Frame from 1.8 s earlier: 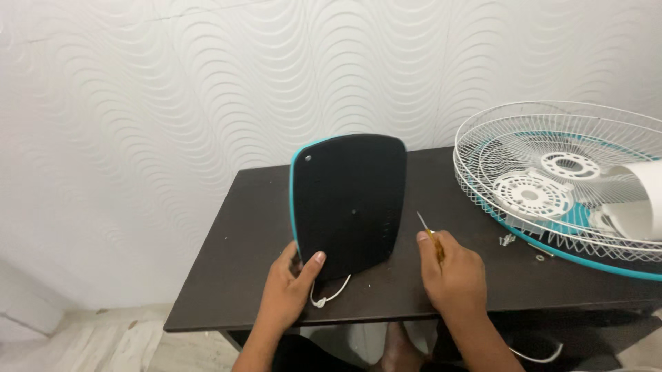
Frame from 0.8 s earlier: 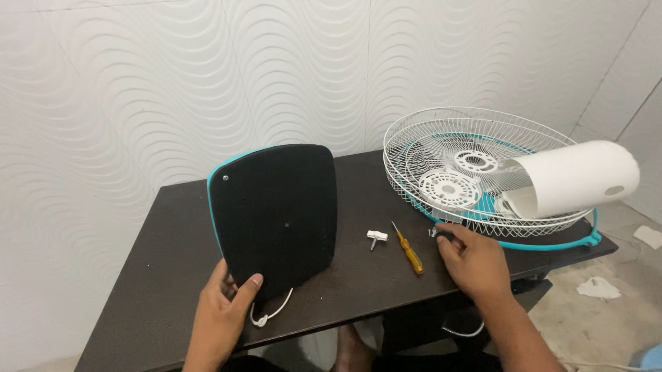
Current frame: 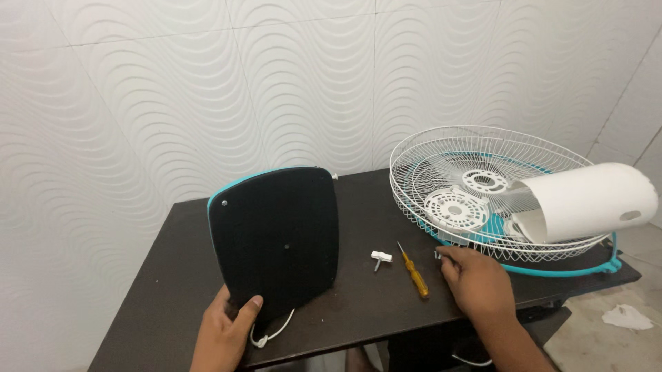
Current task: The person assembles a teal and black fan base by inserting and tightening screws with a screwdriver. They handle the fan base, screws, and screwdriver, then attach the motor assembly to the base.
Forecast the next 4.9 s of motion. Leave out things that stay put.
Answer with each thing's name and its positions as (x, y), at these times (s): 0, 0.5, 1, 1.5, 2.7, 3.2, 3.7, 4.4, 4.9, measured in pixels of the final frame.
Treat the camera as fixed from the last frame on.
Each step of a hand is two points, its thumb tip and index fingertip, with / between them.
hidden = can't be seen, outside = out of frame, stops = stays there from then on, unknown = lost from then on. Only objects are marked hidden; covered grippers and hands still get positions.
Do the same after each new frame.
teal and black fan base: (277, 240) (278, 239) (282, 240) (280, 244) (282, 256) (291, 256) (289, 260) (282, 249) (279, 248)
left hand: (255, 298)/(250, 282) (256, 296)/(252, 283) (262, 295)/(257, 281) (258, 295)/(228, 268) (335, 176)/(317, 181) (331, 184)/(322, 189) (332, 181)/(318, 181) (295, 228)/(318, 180) (300, 219)/(309, 181)
right hand: (443, 261)/(439, 248) (437, 263)/(436, 252) (446, 257)/(451, 253) (452, 259)/(460, 261) (319, 198)/(320, 187) (320, 196)/(321, 187) (321, 196)/(324, 191) (323, 192)/(323, 185) (344, 185)/(343, 184)

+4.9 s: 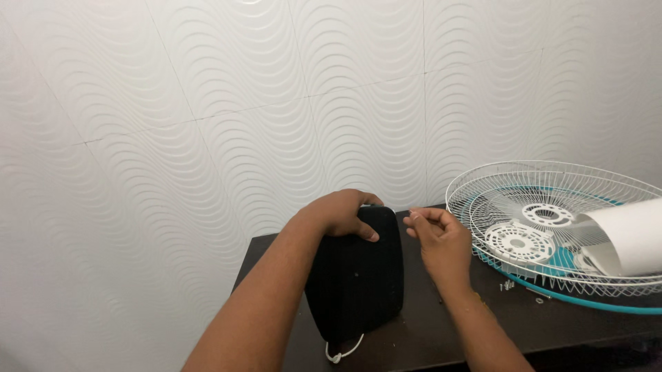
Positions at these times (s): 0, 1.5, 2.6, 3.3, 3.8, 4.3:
small silver screw: hidden hidden (377, 214) (391, 230) (400, 241) (400, 241)
left hand: (373, 243)/(378, 210) (370, 240)/(372, 210) (368, 239)/(371, 205) (370, 239)/(374, 208) (369, 235)/(373, 202) (373, 217)/(370, 206)
right hand: (412, 213)/(411, 212) (377, 217)/(387, 213) (375, 214)/(392, 219) (378, 212)/(389, 222) (469, 260)/(453, 261) (496, 285)/(496, 280)

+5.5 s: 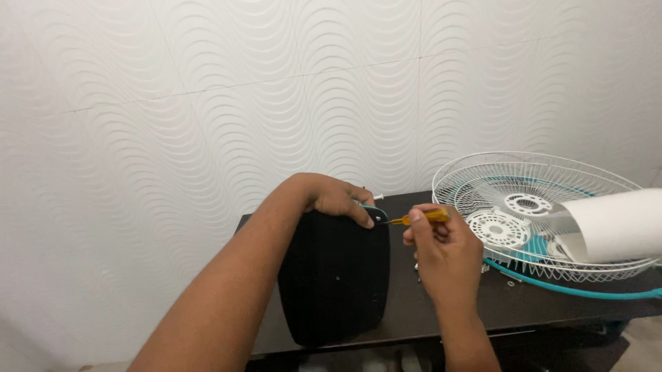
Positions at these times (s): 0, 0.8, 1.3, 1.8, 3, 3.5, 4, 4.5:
yellow-handled screwdriver: (416, 218) (408, 239) (412, 237) (403, 235) (398, 231) (395, 225) (393, 221) (389, 220)
left hand: (367, 228)/(365, 224) (371, 228)/(386, 218) (372, 231)/(385, 220) (371, 230)/(386, 219) (366, 228)/(381, 215) stops
right hand: (412, 214)/(412, 214) (404, 244)/(408, 231) (409, 237)/(414, 228) (400, 233)/(415, 223) (401, 242)/(410, 225) (389, 237)/(402, 208) (396, 228)/(422, 224) (387, 229)/(411, 227)

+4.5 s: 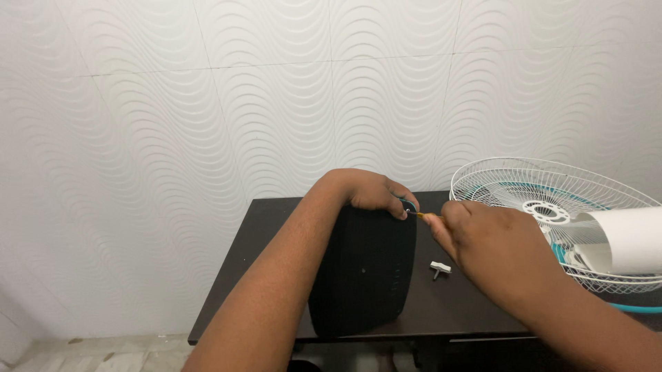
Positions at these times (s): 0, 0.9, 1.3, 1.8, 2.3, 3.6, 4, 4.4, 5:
left hand: (403, 220)/(415, 210) (403, 219)/(413, 209) (403, 220)/(413, 211) (402, 221)/(413, 211) (407, 221)/(408, 212) (404, 225)/(404, 208) (401, 227)/(396, 214) stops
right hand: (431, 227)/(456, 228) (425, 227)/(450, 229) (435, 235)/(443, 222) (432, 227)/(450, 218) (437, 232)/(448, 213) (439, 230)/(432, 208) (427, 216)/(428, 218) (445, 244)/(428, 208) (424, 219)/(436, 229)

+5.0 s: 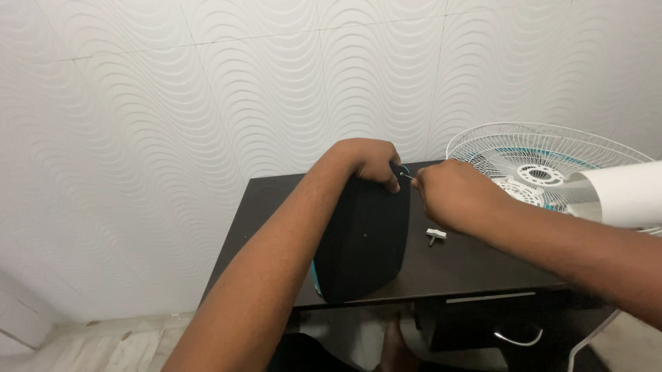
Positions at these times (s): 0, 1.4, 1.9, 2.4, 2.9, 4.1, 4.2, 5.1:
teal and black fan base: (362, 230) (344, 207) (340, 203) (344, 197) stops
yellow-handled screwdriver: (421, 182) (409, 225) (410, 229) stops
small silver screw: (401, 174) hidden hidden (376, 149) stops
left hand: (393, 193)/(389, 181) (386, 154)/(386, 146) (373, 148)/(375, 117) (247, 231)/(242, 229) (283, 260)/(268, 248) (300, 259)/(286, 247) (303, 257)/(290, 244) (293, 247)/(294, 241)
right hand: (416, 186)/(428, 196) (409, 231)/(410, 218) (405, 229)/(411, 219) (430, 208)/(423, 211) (506, 237)/(507, 228) (502, 241)/(505, 232) (497, 243)/(504, 235) (495, 251)/(503, 250)

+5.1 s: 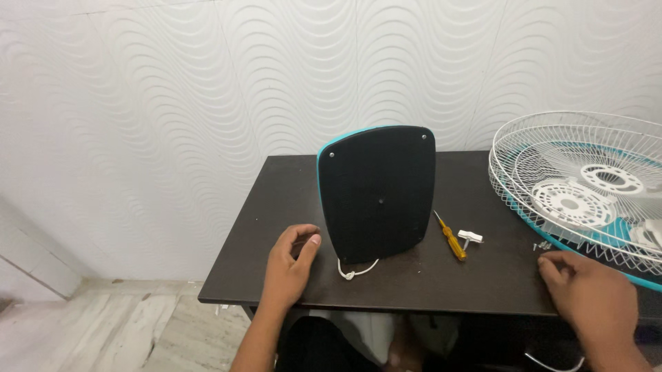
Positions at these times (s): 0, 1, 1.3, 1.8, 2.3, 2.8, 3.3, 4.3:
left hand: (314, 237)/(316, 229) (337, 237)/(320, 218) (350, 241)/(334, 242) (349, 226)/(339, 242) (347, 226)/(341, 232) (349, 229)/(341, 231) (348, 233)/(335, 235) (350, 240)/(334, 241)
right hand: (544, 265)/(552, 264) (537, 288)/(549, 290) (523, 285)/(530, 272) (401, 258)/(404, 254) (412, 252)/(414, 247) (414, 247)/(416, 244) (412, 243)/(416, 242) (412, 236)/(419, 240)

